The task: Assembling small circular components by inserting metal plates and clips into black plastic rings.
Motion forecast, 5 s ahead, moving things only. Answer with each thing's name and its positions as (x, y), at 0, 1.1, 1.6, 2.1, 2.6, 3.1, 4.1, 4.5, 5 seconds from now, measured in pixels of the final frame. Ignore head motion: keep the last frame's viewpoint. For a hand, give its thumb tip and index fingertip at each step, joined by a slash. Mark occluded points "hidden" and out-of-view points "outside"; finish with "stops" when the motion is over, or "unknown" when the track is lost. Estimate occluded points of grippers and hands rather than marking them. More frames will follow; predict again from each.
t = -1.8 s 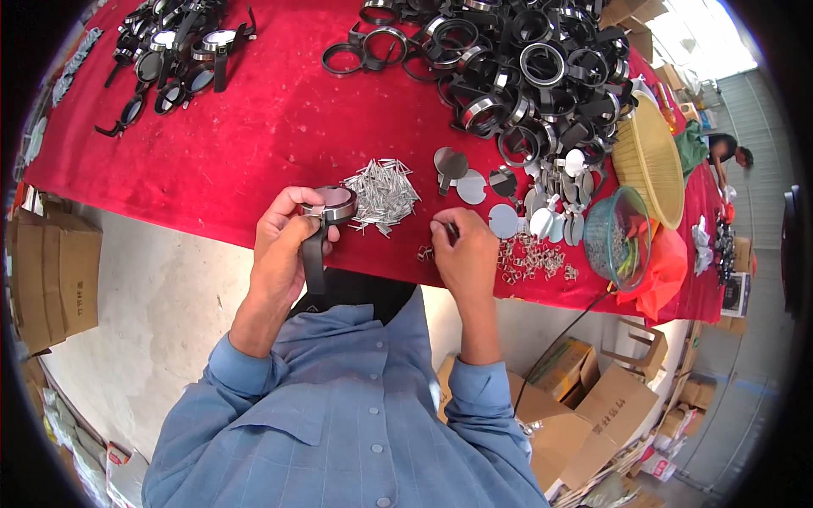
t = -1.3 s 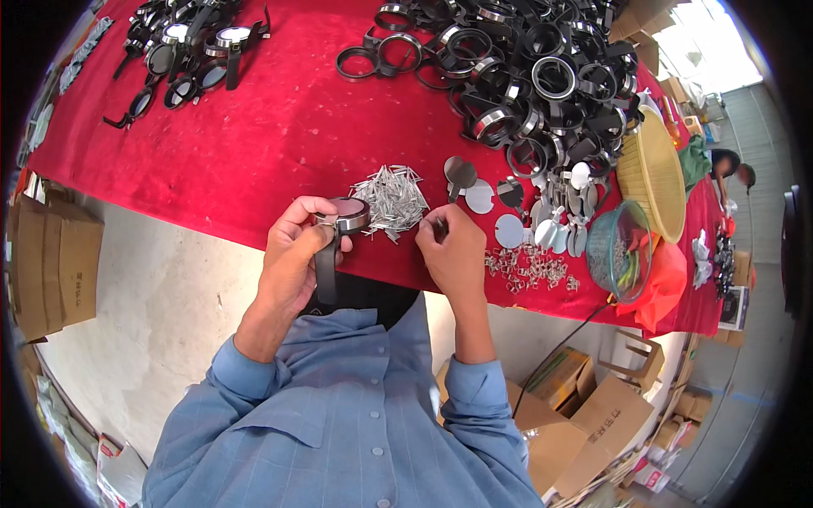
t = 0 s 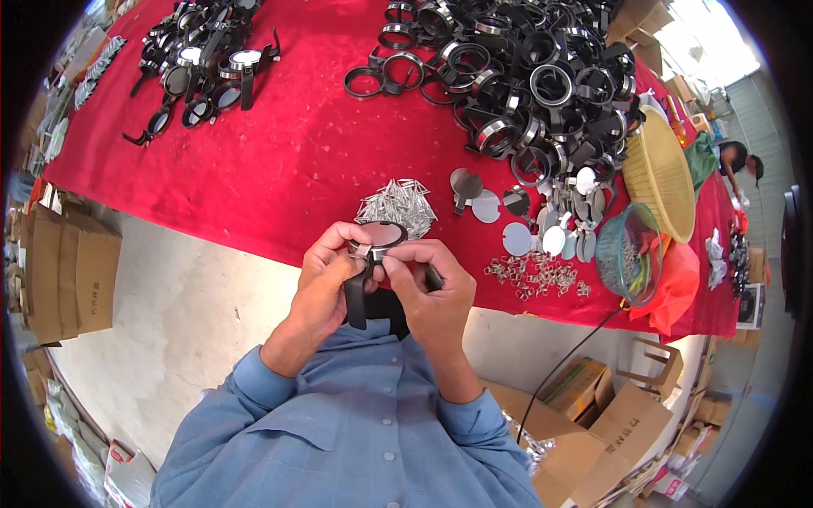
black handled ring with metal lid: (377, 240) (374, 233) (338, 216) (318, 228) (299, 190) (301, 116) (314, 12) stops
black handled ring with steel band: (363, 81) (363, 81) (363, 81) (363, 81) (363, 81) (363, 81) (412, 216) (400, 229) (381, 236)
round metal plate with tab: (466, 184) (466, 184) (466, 184) (466, 184) (466, 184) (457, 189) (449, 230) (412, 230) (384, 235)
small black hand tool: (432, 277) (417, 278) (390, 260) (352, 293) (463, 228) (466, 228) (469, 280) (442, 290) (443, 305)
left hand: (359, 259)/(366, 237) (358, 263)/(360, 239) (352, 268)/(338, 245) (351, 281)/(333, 259) (310, 212)/(302, 173) (337, 106)/(349, 81) (402, 239)/(413, 217) (398, 257)/(399, 246) (362, 235)/(383, 227)
right hand: (392, 261)/(397, 256) (385, 263)/(391, 255) (380, 256)/(390, 244) (330, 280)/(351, 274) (450, 228)/(457, 218) (461, 215)/(469, 214) (448, 252)/(463, 245) (422, 268)/(431, 263) (409, 281)/(425, 266)

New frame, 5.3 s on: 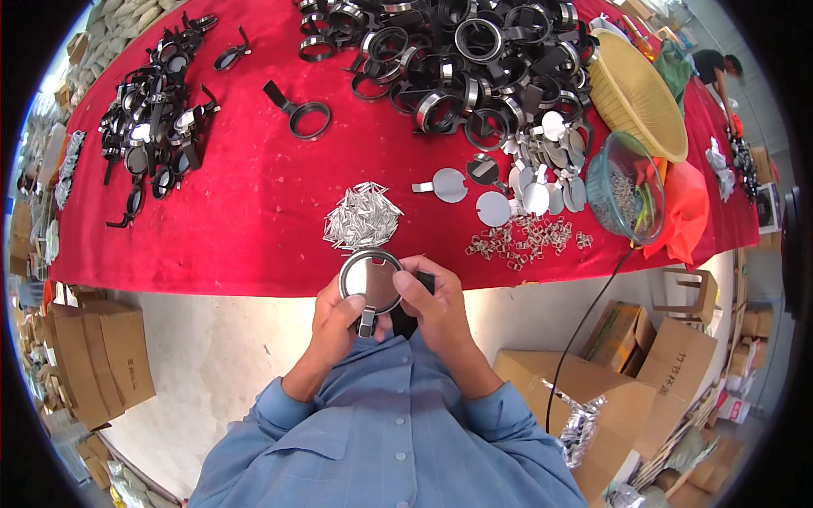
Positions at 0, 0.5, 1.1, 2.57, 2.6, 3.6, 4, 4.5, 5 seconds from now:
black handled ring with steel band: (372, 282) (377, 286) (376, 297) (350, 274) (350, 274) (266, 270) (266, 268) (285, 271) (299, 272)
round metal plate with tab: (372, 281) (377, 285) (376, 296) (349, 265) (349, 265) (265, 261) (265, 260) (285, 264) (298, 261)
small black hand tool: (424, 282) (419, 288) (417, 298) (435, 296) (427, 300) (357, 244) (343, 241) (350, 247) (345, 286)
left hand: (357, 293)/(379, 273) (365, 295)/(384, 276) (359, 334)/(356, 285) (349, 291)/(355, 270) (348, 291)/(355, 270) (266, 288)/(271, 265) (270, 287)/(271, 262) (275, 285)/(278, 268) (293, 288)/(294, 266)
right hand: (399, 277)/(390, 276) (392, 279)/(381, 285) (397, 287)/(382, 281) (403, 284)/(398, 280) (392, 289)/(387, 285) (345, 243)/(346, 235) (347, 245)/(352, 235) (343, 245)/(342, 235) (320, 288)/(315, 269)

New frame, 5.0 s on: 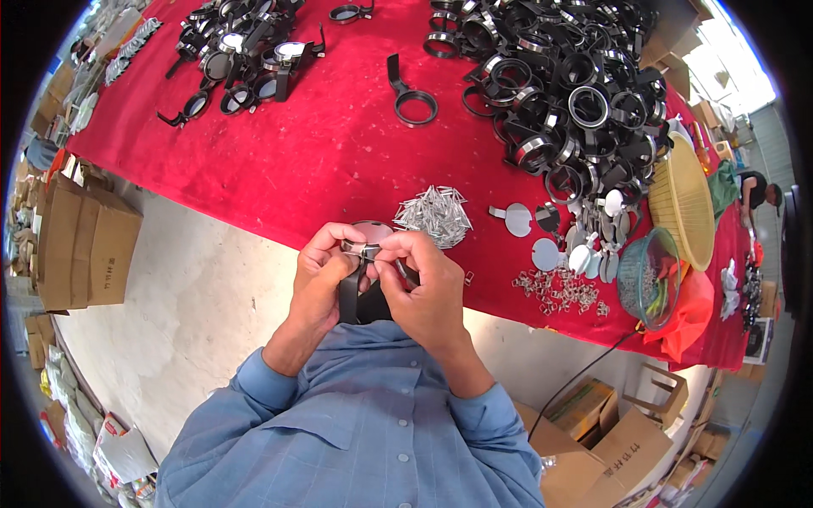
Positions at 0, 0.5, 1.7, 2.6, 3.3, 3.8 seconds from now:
black handled ring with steel band: (368, 243) (367, 240) (348, 217) (342, 220) (357, 214) (245, 10)
round metal plate with tab: (372, 232) (371, 230) (348, 217) (343, 219) (358, 212) (243, 3)
small black hand tool: (409, 273) (409, 273) (400, 265) (365, 273) (404, 246) (422, 245)
left hand: (350, 256)/(359, 236) (353, 261)/(359, 239) (367, 270)/(353, 242) (362, 255)/(359, 236) (384, 268)/(378, 231) (257, 33)/outside
right hand: (382, 265)/(388, 246) (381, 266)/(389, 241) (356, 271)/(398, 248) (354, 266)/(373, 269) (372, 246)/(394, 237) (398, 241)/(411, 232)

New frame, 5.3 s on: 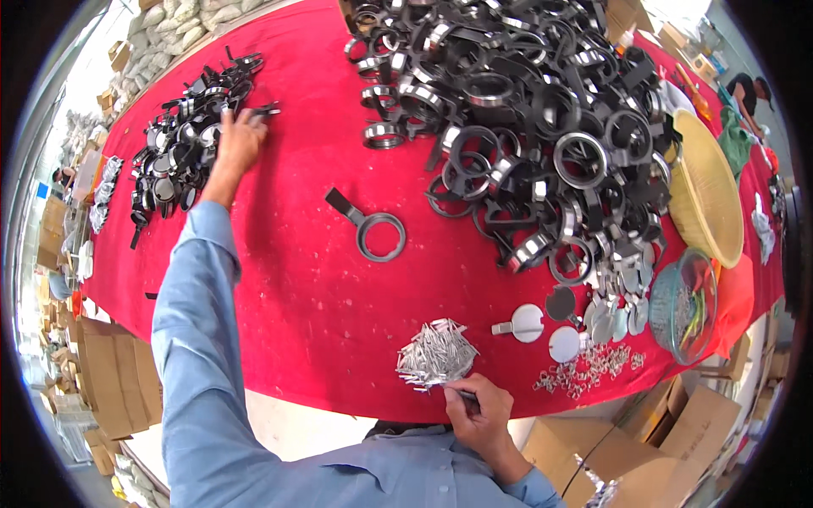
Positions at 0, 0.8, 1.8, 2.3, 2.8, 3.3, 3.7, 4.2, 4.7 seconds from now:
black handled ring with steel band: (381, 237) (351, 269) (443, 410) (446, 416) (441, 424) (436, 413) (434, 412) (444, 415) (446, 414)
round metal plate with tab: (527, 323) (518, 319) (450, 400) (452, 402) (448, 411) (436, 409) (434, 408) (457, 400) (453, 401)
small black hand tool: (469, 403) (503, 341) (482, 438) (488, 439) (481, 448) (449, 467) (456, 460) (476, 455) (471, 453)
left hand: (253, 137)/(258, 132) (336, 288)/(341, 261) (443, 424)/(445, 409) (445, 429)/(447, 413) (438, 439)/(435, 424) (415, 410)/(434, 400) (423, 411)/(434, 401) (444, 429)/(453, 413) (446, 427)/(454, 413)
right hand: (445, 390)/(451, 384) (496, 331)/(509, 331) (466, 420)/(474, 418) (469, 421)/(477, 421) (460, 433)/(468, 436) (441, 447)/(441, 446) (453, 440)/(456, 442) (464, 432)/(471, 437) (463, 434)/(466, 438)

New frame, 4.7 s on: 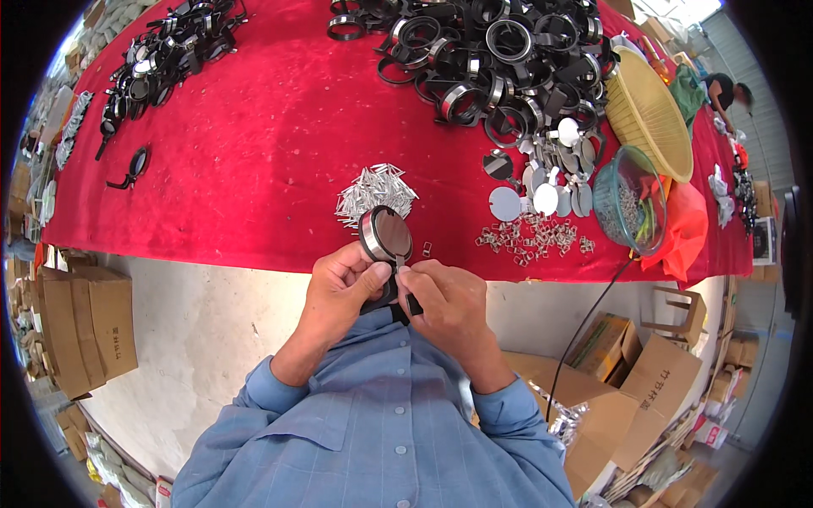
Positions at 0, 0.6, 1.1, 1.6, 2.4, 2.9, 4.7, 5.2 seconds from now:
black handled ring with steel band: (384, 236) (391, 265) (396, 294) (366, 268) (368, 278) (354, 276) (356, 265) (319, 229)
round metal plate with tab: (391, 232) (391, 265) (396, 292) (367, 262) (369, 273) (357, 270) (360, 256) (320, 227)
small black hand tool: (414, 304) (443, 288) (441, 299) (443, 262) (419, 304) (429, 256) (378, 304) (394, 252)
small wire spring clip: (427, 249) (427, 249) (427, 249) (433, 246) (374, 277) hidden hidden hidden
left hand: (386, 267)/(394, 254) (375, 279)/(393, 264) (378, 321)/(389, 278) (355, 292)/(360, 272) (368, 279)/(375, 267) (349, 282)/(358, 265) (350, 285)/(350, 263) (339, 273)/(326, 249)
right hand: (404, 283)/(407, 278) (421, 269)/(420, 261) (417, 292)/(412, 300) (429, 256)/(438, 242) (388, 286)/(392, 277) (410, 246)/(410, 237) (372, 285)/(361, 272) (380, 258)/(384, 246)

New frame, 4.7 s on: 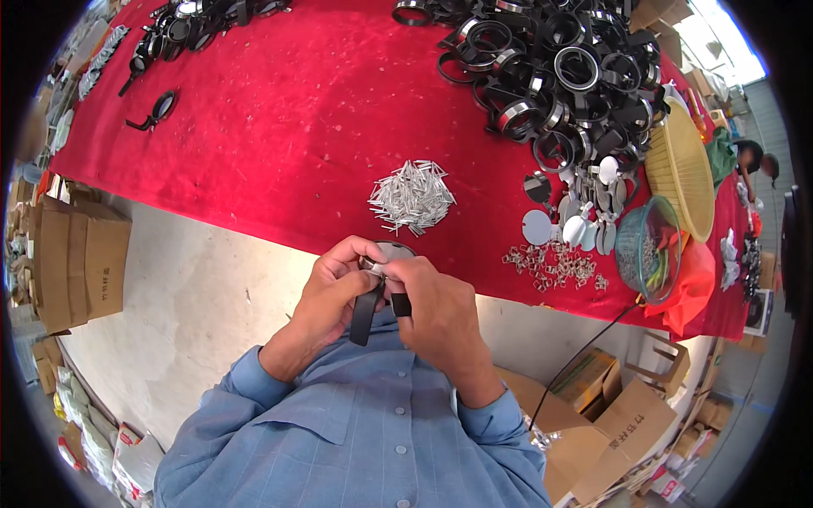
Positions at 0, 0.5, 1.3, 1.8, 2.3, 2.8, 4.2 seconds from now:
black handled ring with steel band: (386, 262) (356, 218) (360, 218) (189, 48) stops
black handled ring with steel band: (520, 119) (520, 119) (520, 119) (520, 119) (517, 117) (373, 67) (438, 240)
round metal plate with tab: (393, 253) (357, 217) (361, 217) (190, 45) stops
round metal plate with tab: hidden hidden hidden (565, 207) (570, 191) (524, 189) (441, 236)
small black hand tool: (400, 305) (427, 255) (389, 275) (569, 228) (565, 203) (533, 212) (464, 297)
left hand: (372, 278)/(377, 256) (365, 265)/(358, 239) (381, 260)/(379, 232) (185, 75)/(167, 45) (507, 126)/(490, 108) (340, 46)/(376, 39) (430, 268)/(441, 251)
right hand: (397, 284)/(390, 270) (413, 259)/(416, 246) (376, 263)/(393, 264) (554, 217)/(579, 218) (561, 199)/(572, 195) (525, 207)/(538, 199) (448, 277)/(459, 267)

